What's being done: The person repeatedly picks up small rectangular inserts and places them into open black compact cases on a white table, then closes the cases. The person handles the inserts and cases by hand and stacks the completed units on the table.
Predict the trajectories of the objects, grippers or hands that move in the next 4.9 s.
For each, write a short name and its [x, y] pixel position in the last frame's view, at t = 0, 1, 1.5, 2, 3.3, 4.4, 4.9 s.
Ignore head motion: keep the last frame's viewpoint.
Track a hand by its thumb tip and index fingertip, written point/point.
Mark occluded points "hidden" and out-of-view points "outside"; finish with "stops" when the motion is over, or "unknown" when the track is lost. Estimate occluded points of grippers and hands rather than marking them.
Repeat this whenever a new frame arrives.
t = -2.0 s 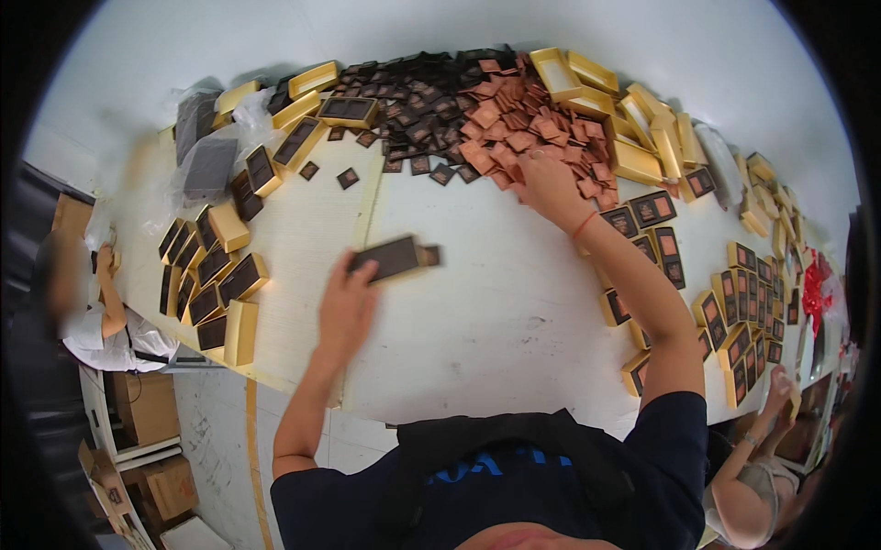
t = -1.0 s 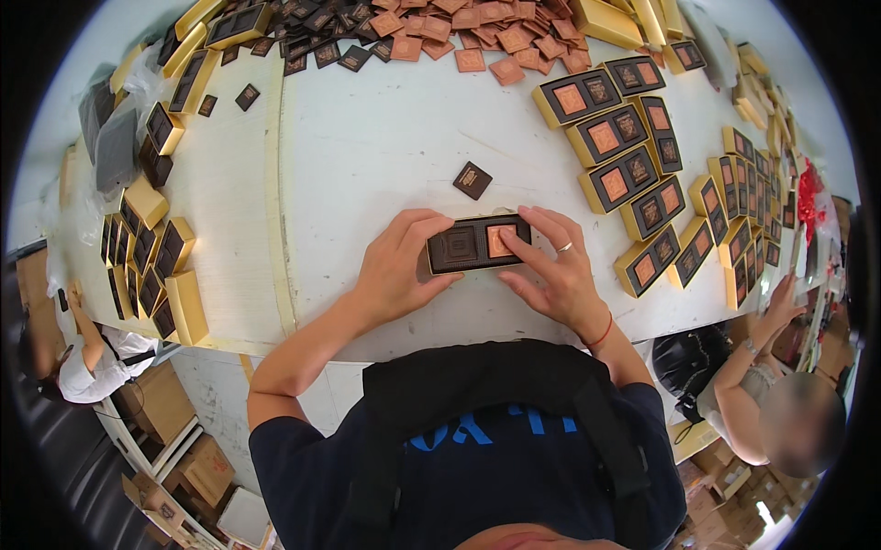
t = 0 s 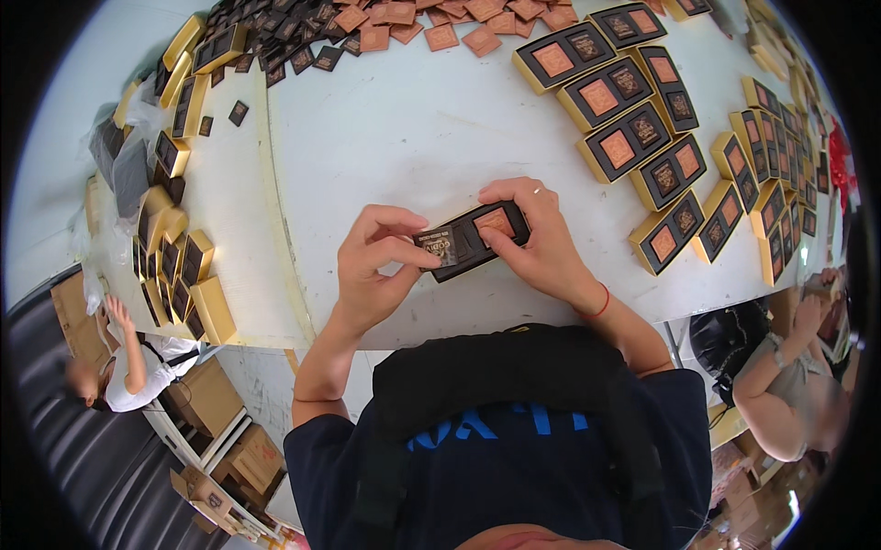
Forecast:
gold box with black tray: [472, 239] [506, 253] stops
gold box with black tray: hidden [361, 42] [346, 123] [358, 149] [359, 142] [446, 189] [446, 189]
gold box with black tray: [213, 311] [213, 311] [213, 311] [213, 311] [213, 311] [220, 297] [314, 183]
copper square insert: [494, 225] [529, 264] stops
dark square insert: [438, 249] [486, 250] stops
copper square insert: hidden hidden hidden [342, 155] [341, 158] [422, 200] [422, 200]
dark square insert: [328, 58] [328, 58] [328, 58] [328, 58] [368, 109] [469, 181] [469, 181]
copper square insert: hidden hidden hidden hidden hidden [453, 82] [359, 94]
left hand: [424, 256]/[434, 259] [394, 83]/[348, 42] [310, 140]/[319, 130] [374, 176]/[340, 133] [357, 184]/[348, 165] [234, 296]/[214, 299] [330, 212]/[286, 174]
right hand: [491, 233]/[486, 199] [546, 213]/[518, 187] [464, 44]/[446, 38] [354, 138]/[350, 138] [384, 104]/[375, 84] [478, 109]/[452, 92] [375, 103]/[349, 83]

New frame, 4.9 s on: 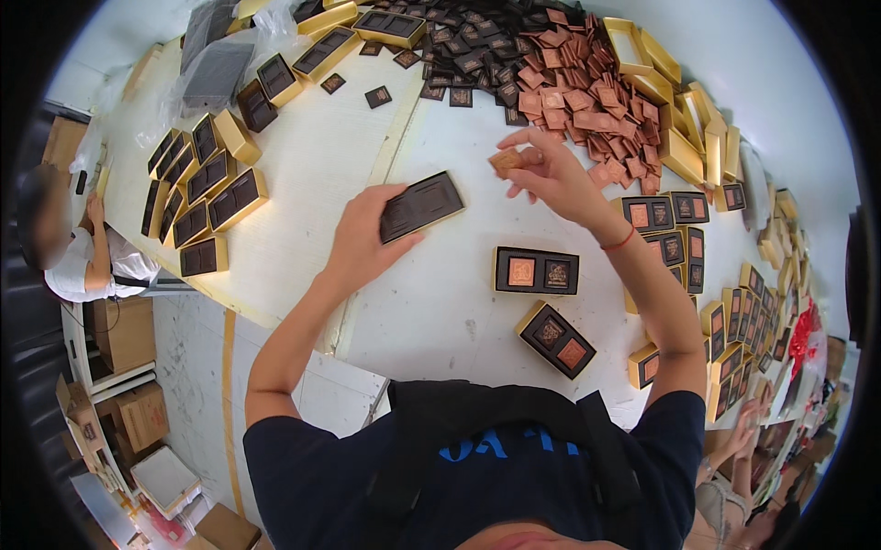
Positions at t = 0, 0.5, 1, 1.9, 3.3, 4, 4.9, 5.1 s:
gold box with black tray: [420, 206] [465, 194] [469, 191] [461, 196] [462, 200] [551, 234] stops
gold box with black tray: [238, 198] [238, 198] [238, 198] [238, 198] [238, 198] [253, 188] [426, 200] [440, 203]
copper square insert: [505, 162] [483, 187] [484, 187] hidden hidden [576, 238] stops
dark square insert: [461, 98] [461, 98] [463, 96] [449, 193] [455, 200] [541, 234] stops
dark square insert: hidden hidden hidden hidden hidden hidden [414, 168] [415, 196]
left hand: [414, 239]/[401, 183] [460, 223]/[454, 172] [461, 220]/[476, 190] [450, 227]/[442, 173] [441, 229]/[444, 172] [273, 204]/[255, 169] [415, 228]/[406, 158] [431, 233]/[403, 162]
right hand: [512, 177]/[500, 148] [492, 185]/[490, 176] [466, 109]/[483, 98] [457, 182]/[452, 173] [487, 210]/[448, 219] [477, 126]/[468, 109] [432, 166]/[417, 160] [421, 188]/[395, 176]

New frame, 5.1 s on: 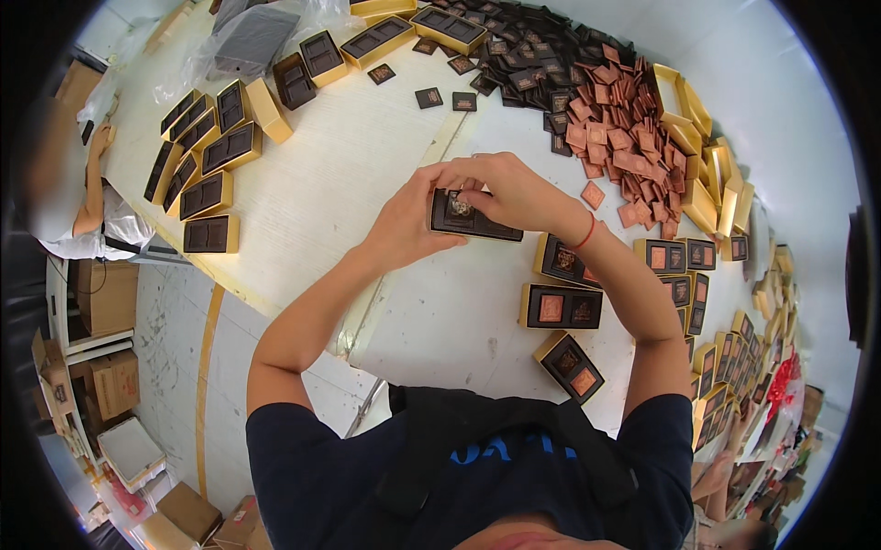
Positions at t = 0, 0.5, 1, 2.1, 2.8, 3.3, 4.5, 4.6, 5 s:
gold box with black tray: [476, 216] [489, 213] [500, 215] [504, 263] [526, 306] stops
gold box with black tray: hidden hidden hidden [514, 147] [472, 204] [479, 212] stops
dark square insert: [458, 206] [469, 210] [483, 214] [491, 263] [512, 314] stops
copper square insert: [592, 195] [592, 195] [582, 208] hidden [545, 297] stops
copper square insert: hidden hidden hidden hidden hidden [500, 176] [459, 207] [461, 200] [467, 205]
left hand: [461, 245]/[445, 168] [448, 239]/[471, 218] [458, 242]/[482, 220] [409, 185]/[404, 163] [455, 218]/[442, 177] [451, 238]/[457, 182] [461, 237]/[458, 188] stops
right hand: [463, 199]/[440, 182] [595, 203]/[599, 195] [571, 216]/[591, 202] [504, 302]/[489, 239] [538, 161]/[532, 152] [524, 191]/[506, 177] [473, 218]/[467, 211] [475, 208]/[468, 204] [478, 194]/[467, 184]

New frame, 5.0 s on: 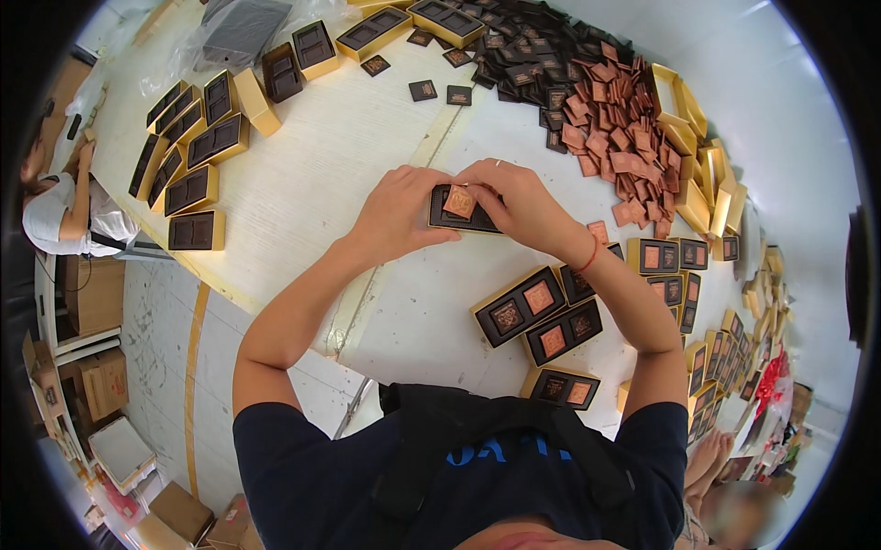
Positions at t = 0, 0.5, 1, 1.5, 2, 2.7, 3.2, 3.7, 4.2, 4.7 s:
gold box with black tray: [471, 209] [471, 210] [477, 209] [478, 208] [476, 208] [480, 209] [523, 246] [542, 257] stops
gold box with black tray: [195, 231] [195, 231] [195, 231] [195, 231] [195, 231] [195, 231] [233, 224] [406, 200] [454, 191] [497, 199]
copper square insert: [460, 202] [455, 212] [460, 209] [457, 208] [456, 209] [461, 209] [508, 252] [528, 253] stops
dark square insert: [458, 95] [458, 95] [466, 93] [505, 196] [496, 210] [498, 211] [542, 242] [561, 260] stops
left hand: [451, 236]/[450, 183] [445, 243]/[447, 196] [448, 236]/[452, 219] [446, 234]/[451, 218] [449, 233]/[445, 193] [298, 136]/[270, 104] [272, 234]/[236, 191] [430, 235]/[436, 183] [437, 225]/[448, 158] [480, 228]/[488, 170]
right hand: [472, 191]/[460, 181] [461, 215]/[458, 210] [464, 101]/[462, 89] [515, 185]/[502, 181] [508, 209]/[491, 194] [512, 215]/[491, 200] [554, 283]/[537, 253] [590, 174]/[583, 151] [556, 192]/[562, 165] [577, 178]/[585, 160]

